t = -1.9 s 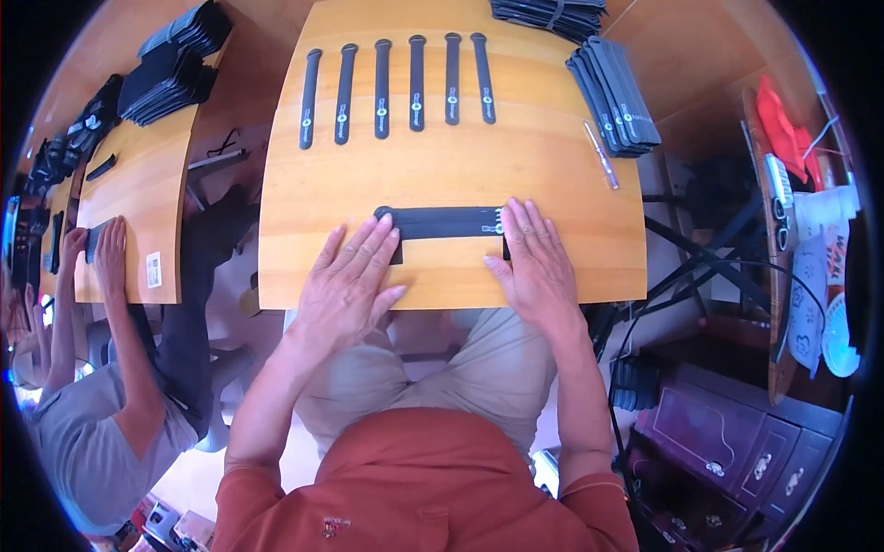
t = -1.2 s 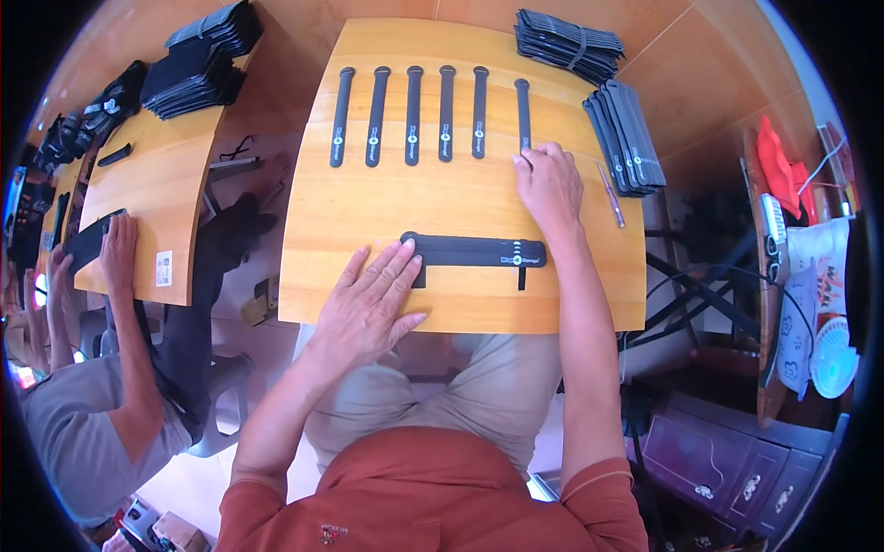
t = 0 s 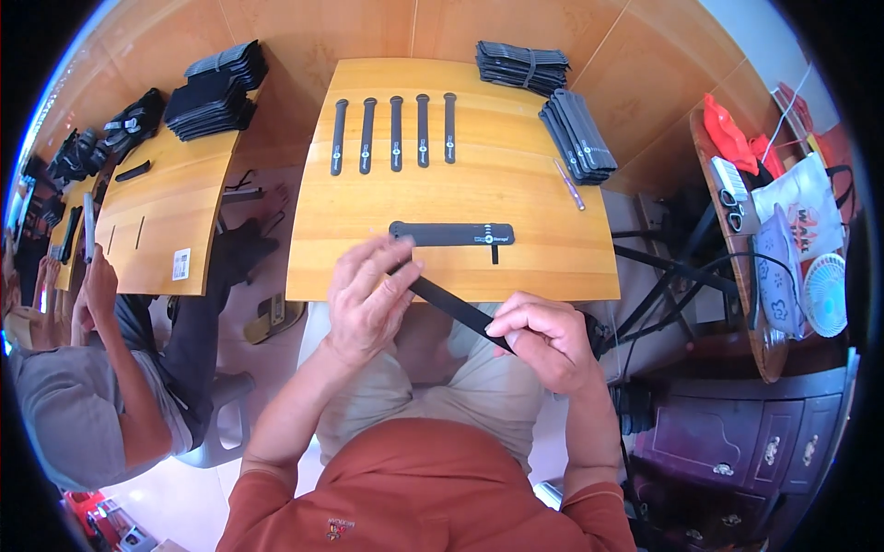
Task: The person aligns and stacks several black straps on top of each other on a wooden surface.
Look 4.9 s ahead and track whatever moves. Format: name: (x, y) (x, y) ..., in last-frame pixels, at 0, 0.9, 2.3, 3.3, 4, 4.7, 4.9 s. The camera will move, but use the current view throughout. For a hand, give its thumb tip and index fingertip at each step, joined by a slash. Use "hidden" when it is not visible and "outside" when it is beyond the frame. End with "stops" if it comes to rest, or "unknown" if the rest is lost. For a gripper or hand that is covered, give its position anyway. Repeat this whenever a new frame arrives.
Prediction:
black strap with logo: (450, 304) (451, 260) (450, 239) stops
left hand: (405, 281)/(403, 250) (392, 271)/(392, 274) (387, 254)/(389, 254) stops
right hand: (510, 336)/(495, 335) (516, 262)/(511, 258) (515, 251)/(515, 244) stops

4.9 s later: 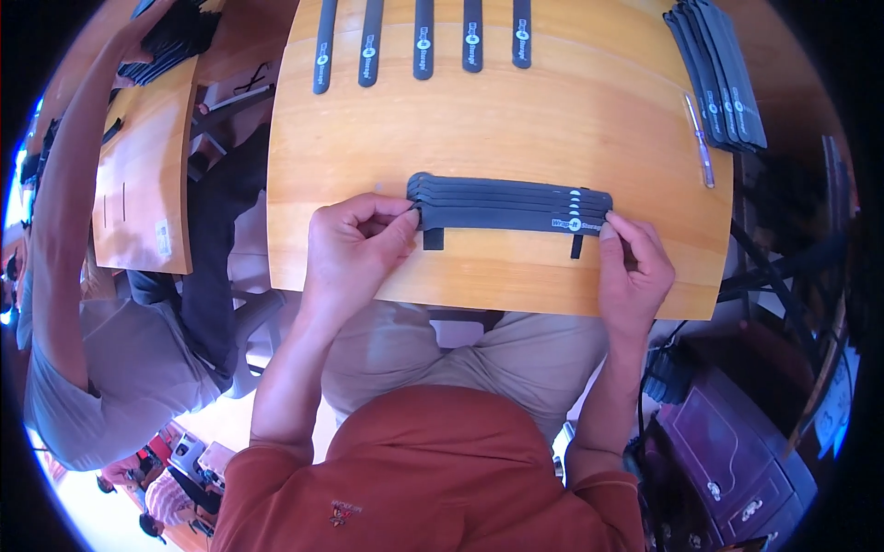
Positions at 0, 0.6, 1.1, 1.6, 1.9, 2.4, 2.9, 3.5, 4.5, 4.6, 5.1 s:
black strap with logo: (522, 23) (522, 23) (522, 23) (522, 23) (522, 23) (522, 23) (522, 23) (522, 23) (522, 23) (522, 23) (545, 10)
left hand: (410, 216)/(414, 214) (410, 212)/(411, 213) (408, 210)/(410, 212) (413, 207)/(415, 208) (413, 206)/(413, 208) (412, 206)/(410, 205) (411, 202)/(408, 199) (423, 218)/(414, 191) (434, 268)/(418, 202) (435, 268)/(418, 202) (440, 275)/(422, 210)
right hand: (609, 229)/(609, 214) (603, 230)/(604, 216) (602, 229)/(603, 214) (605, 223)/(606, 212) (605, 220)/(606, 209) (605, 220)/(606, 209) (538, 243)/(543, 218) (507, 244)/(519, 211) (555, 199)/(570, 172) (554, 174)/(568, 150) (546, 60)/(558, 60)

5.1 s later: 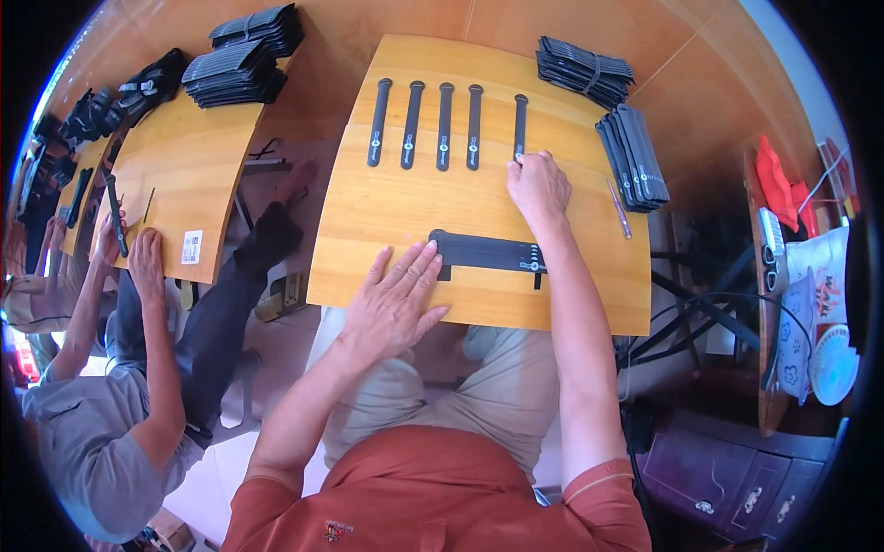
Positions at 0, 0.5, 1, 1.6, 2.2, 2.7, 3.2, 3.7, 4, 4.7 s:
black strap with logo: (521, 131) (542, 161) (512, 305) (520, 335) (504, 278) (501, 263) stops
left hand: (442, 308)/(432, 260) (443, 304)/(433, 259) (452, 312)/(450, 278) (448, 334)/(445, 328) (426, 281)/(422, 274) (423, 262)/(424, 256) stops
right hand: (515, 165)/(522, 165) (560, 196)/(563, 194) (540, 351)/(543, 332) (572, 312)/(570, 301) (562, 281)/(562, 273) (556, 275)/(557, 269) stops

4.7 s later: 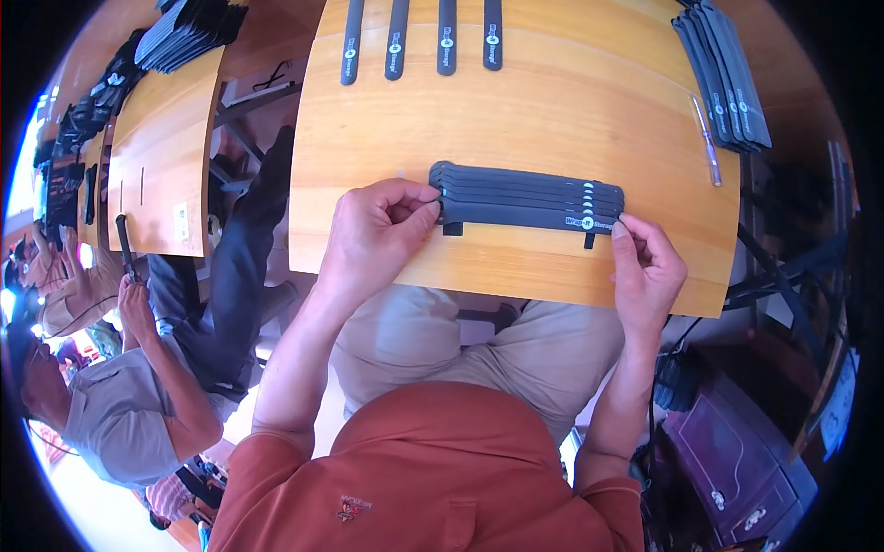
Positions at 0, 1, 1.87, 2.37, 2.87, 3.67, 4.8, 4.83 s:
right hand: (617, 228)/(620, 220) (615, 229)/(619, 221) (614, 228)/(618, 220) (615, 228)/(619, 219) (616, 226)/(620, 218) (613, 228)/(617, 220) (528, 241)/(545, 201) (528, 241)/(544, 200)

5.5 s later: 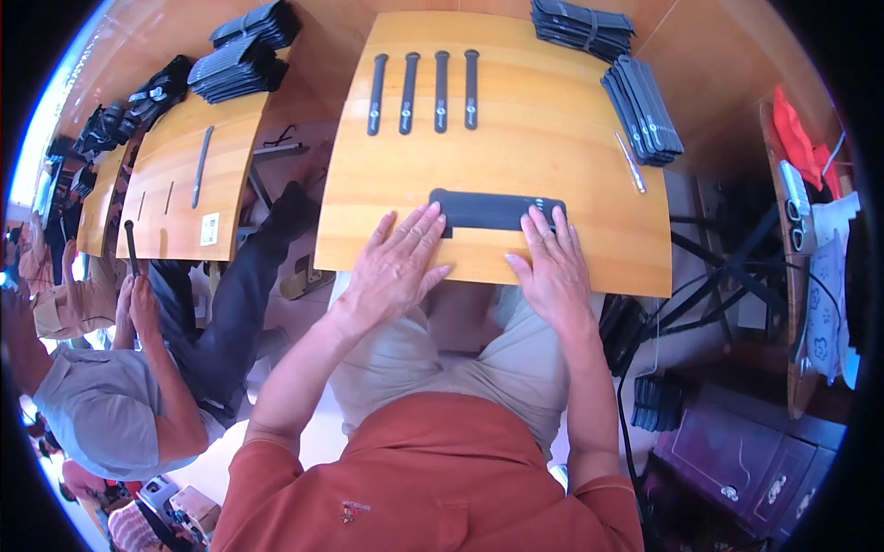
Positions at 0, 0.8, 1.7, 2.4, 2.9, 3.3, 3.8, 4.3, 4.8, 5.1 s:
black strap with logo: (471, 90) (503, 83) (561, 125) (456, 275) (487, 239) (495, 225) (497, 219) stops
left hand: (447, 268)/(438, 219) (446, 271)/(436, 227) (431, 252)/(419, 221) (396, 253)/(402, 253) (425, 239)/(421, 235) (429, 233)/(428, 220) (426, 231)/(428, 221) (428, 227)/(429, 228) stops
right hand: (511, 259)/(530, 221) (500, 122)/(507, 117) (573, 160)/(574, 160) (525, 300)/(524, 289) (554, 253)/(551, 248) (562, 239)/(559, 234) (565, 237)/(562, 232) stops

